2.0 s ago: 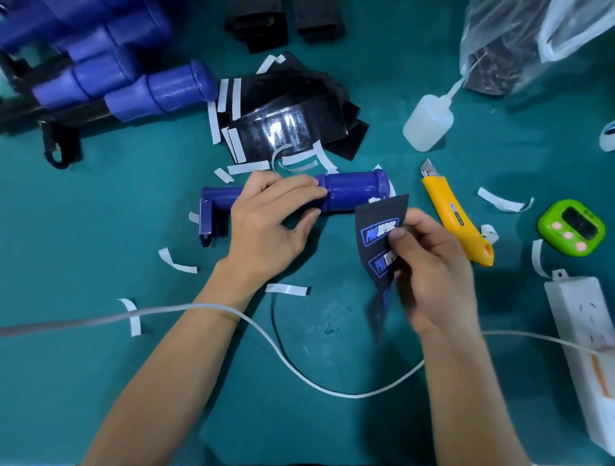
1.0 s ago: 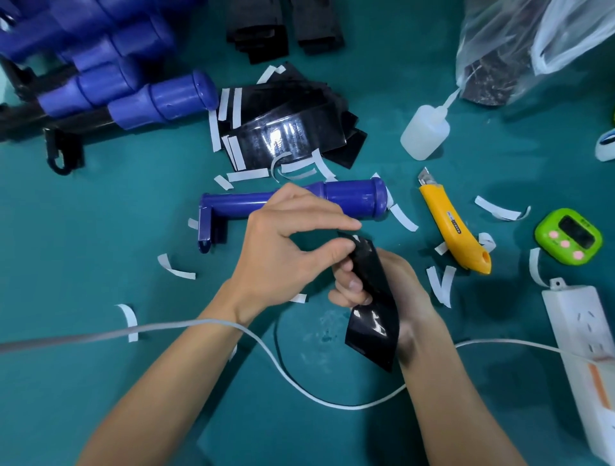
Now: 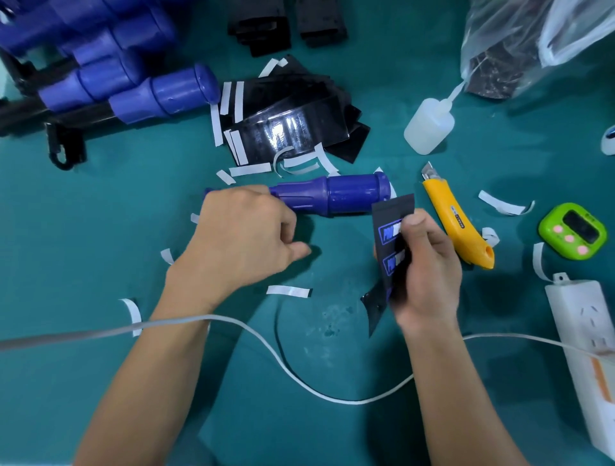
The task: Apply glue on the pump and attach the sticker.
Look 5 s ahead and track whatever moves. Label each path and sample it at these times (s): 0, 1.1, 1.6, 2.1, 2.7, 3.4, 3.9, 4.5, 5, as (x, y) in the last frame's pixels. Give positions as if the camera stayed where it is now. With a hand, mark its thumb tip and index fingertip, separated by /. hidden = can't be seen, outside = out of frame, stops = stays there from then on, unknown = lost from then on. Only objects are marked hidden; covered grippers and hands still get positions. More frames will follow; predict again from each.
black ProTaper sticker: (389, 258) (354, 253) (354, 252) (355, 252) (355, 252) (354, 250) (354, 251) (352, 251) (349, 238)
left hand: (303, 241)/(277, 243) (333, 212)/(334, 218) (333, 210)/(333, 212) (334, 205)/(323, 221) (334, 190)/(334, 175) (337, 179)/(337, 175) (338, 182)/(339, 176) (321, 183)/(332, 171) (318, 212)/(320, 169)
right hand: (401, 217)/(394, 238) (367, 211)/(371, 220) (368, 208)/(371, 220) (368, 206)/(371, 218) (368, 207)/(370, 222) (369, 183)/(379, 165) (366, 182)/(372, 169) (374, 182)/(374, 171) (362, 204)/(379, 233)

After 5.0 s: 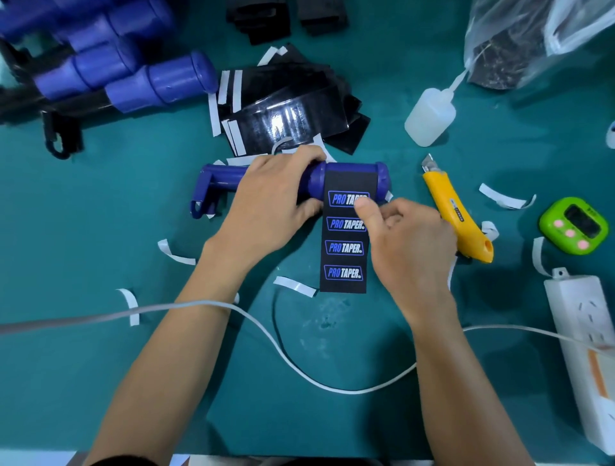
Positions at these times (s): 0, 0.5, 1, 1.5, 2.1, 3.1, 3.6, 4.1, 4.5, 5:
blue pump: (293, 181) (294, 174) (293, 177) (304, 183) (330, 219) (331, 210) (351, 192) (363, 208) (361, 200) (364, 200)
black ProTaper sticker: (347, 231) (348, 211) (356, 199) (362, 185) (362, 167) (346, 134) (284, 208) (302, 213) stops
left hand: (316, 204)/(318, 160) (319, 193)/(311, 152) (321, 194)/(311, 153) (323, 189)/(321, 175) (333, 166)/(368, 224) (294, 149)/(355, 187) (286, 193)/(266, 129) (293, 245)/(279, 235) (280, 244)/(293, 234) (290, 230)/(297, 243)
right hand: (361, 196)/(377, 226) (365, 199)/(367, 217) (383, 183)/(384, 197) (390, 167)/(413, 177) (360, 98)/(378, 125) (322, 186)/(316, 167) (327, 207)/(313, 140) (340, 212)/(319, 173) (339, 211)/(324, 164) (340, 213)/(327, 164)

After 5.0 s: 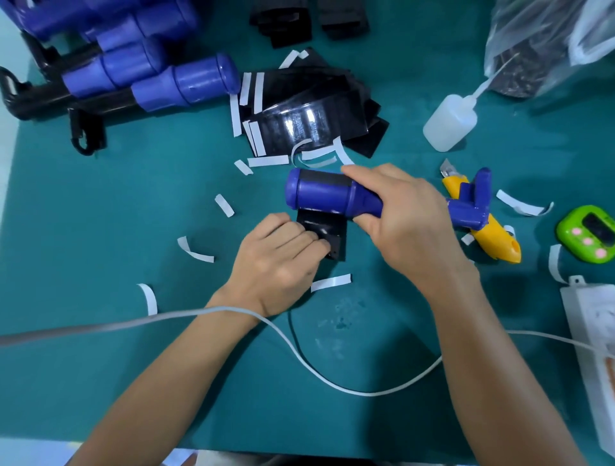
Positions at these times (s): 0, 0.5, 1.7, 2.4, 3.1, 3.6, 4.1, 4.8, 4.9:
blue pump: (382, 203) (376, 213) (367, 217) (369, 218) stops
left hand: (309, 230)/(316, 243) (296, 215)/(309, 217) (306, 225)/(305, 202) (305, 215)/(301, 213) (323, 236)/(315, 199) (319, 234)/(315, 205) (309, 226)/(317, 207) (322, 240)/(316, 200) (322, 237)/(315, 200)
right hand: (358, 215)/(347, 167) (339, 243)/(341, 186) (332, 219)/(338, 223) (332, 219)/(340, 225) (336, 217)/(341, 225) (335, 221)/(342, 227) (337, 219)/(337, 200) (342, 233)/(339, 196) (340, 232)/(346, 204)

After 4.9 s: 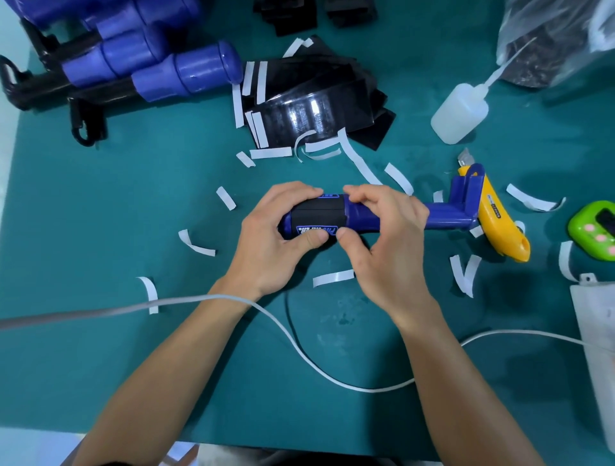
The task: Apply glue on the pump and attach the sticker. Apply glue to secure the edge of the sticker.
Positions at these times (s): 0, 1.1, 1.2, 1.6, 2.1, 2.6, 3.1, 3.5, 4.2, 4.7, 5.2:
white glue bottle: (459, 113) (459, 113) (459, 113) (458, 114) (458, 116) (458, 116) (458, 116) (458, 116) (458, 116) (438, 128) (410, 186)
left hand: (325, 231)/(319, 192) (324, 239)/(319, 194) (324, 240)/(319, 197) (323, 240)/(318, 196) (326, 233)/(319, 194) (329, 230)/(319, 194) (315, 223)/(320, 198) (317, 220)/(319, 195) (326, 227)/(318, 195) (331, 235)/(325, 197) (333, 237)/(326, 195)
right hand: (344, 225)/(350, 197) (352, 208)/(358, 213) (424, 181)/(432, 170) (452, 129)/(470, 102) (341, 233)/(346, 225) (341, 220)/(345, 224) (337, 222)/(359, 209) (344, 212)/(347, 199) (455, 132)/(497, 85) (427, 149)/(452, 119) (404, 195)/(409, 173)

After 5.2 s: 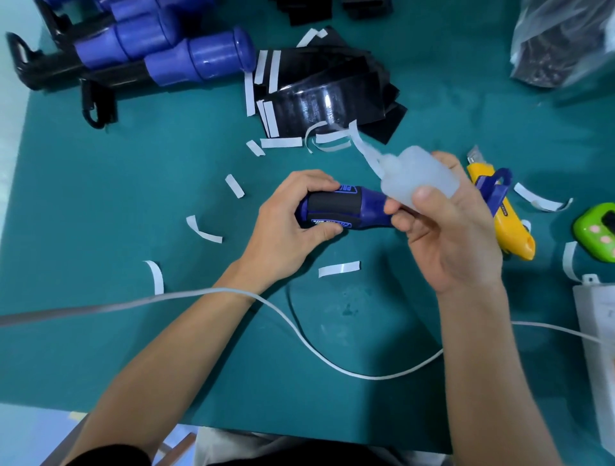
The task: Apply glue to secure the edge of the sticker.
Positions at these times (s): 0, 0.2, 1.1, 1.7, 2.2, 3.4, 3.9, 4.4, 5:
white glue bottle: (420, 179) (455, 176) (392, 209) (388, 209) (387, 212) (400, 212) (410, 213) (424, 217) (437, 217)
left hand: (339, 229)/(335, 186) (339, 229)/(336, 186) (339, 220)/(334, 192) (341, 216)/(335, 193) (338, 222)/(334, 192) (340, 225)/(335, 191) stops
right hand: (413, 188)/(419, 166) (421, 191)/(433, 168) (351, 192)/(359, 196) (354, 196)/(360, 207) (355, 198)/(362, 205) (358, 200)/(370, 204) (364, 202)/(375, 207) (382, 201)/(387, 208) (386, 201)/(399, 206)

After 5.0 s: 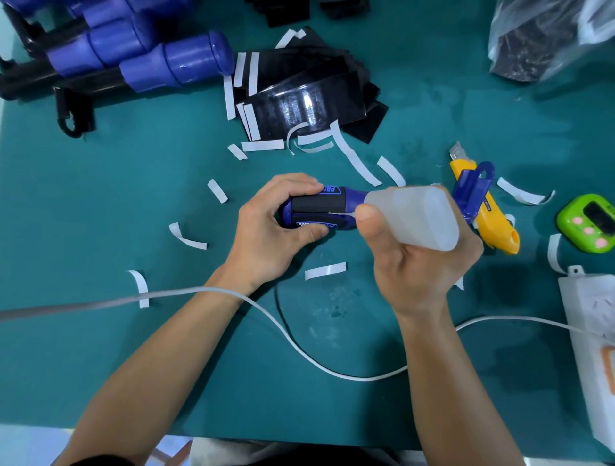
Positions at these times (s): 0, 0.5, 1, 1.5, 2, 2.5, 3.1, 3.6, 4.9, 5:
white glue bottle: (415, 216) (430, 213) (534, 151) (422, 100) (436, 106) stops
left hand: (324, 229)/(318, 189) (325, 228)/(319, 185) (326, 228)/(318, 187) (326, 225)/(319, 192) (325, 224)/(319, 193) (323, 223)/(320, 191) (321, 217)/(318, 189) (319, 215)/(320, 188) stops
right hand: (366, 201)/(380, 205) (386, 196)/(398, 212) (482, 143)/(482, 149) (463, 104)/(457, 88) (406, 145)/(390, 133) (343, 225)/(343, 181) (337, 220)/(343, 184) (341, 215)/(341, 183) (344, 206)/(338, 187) (353, 201)/(339, 186)

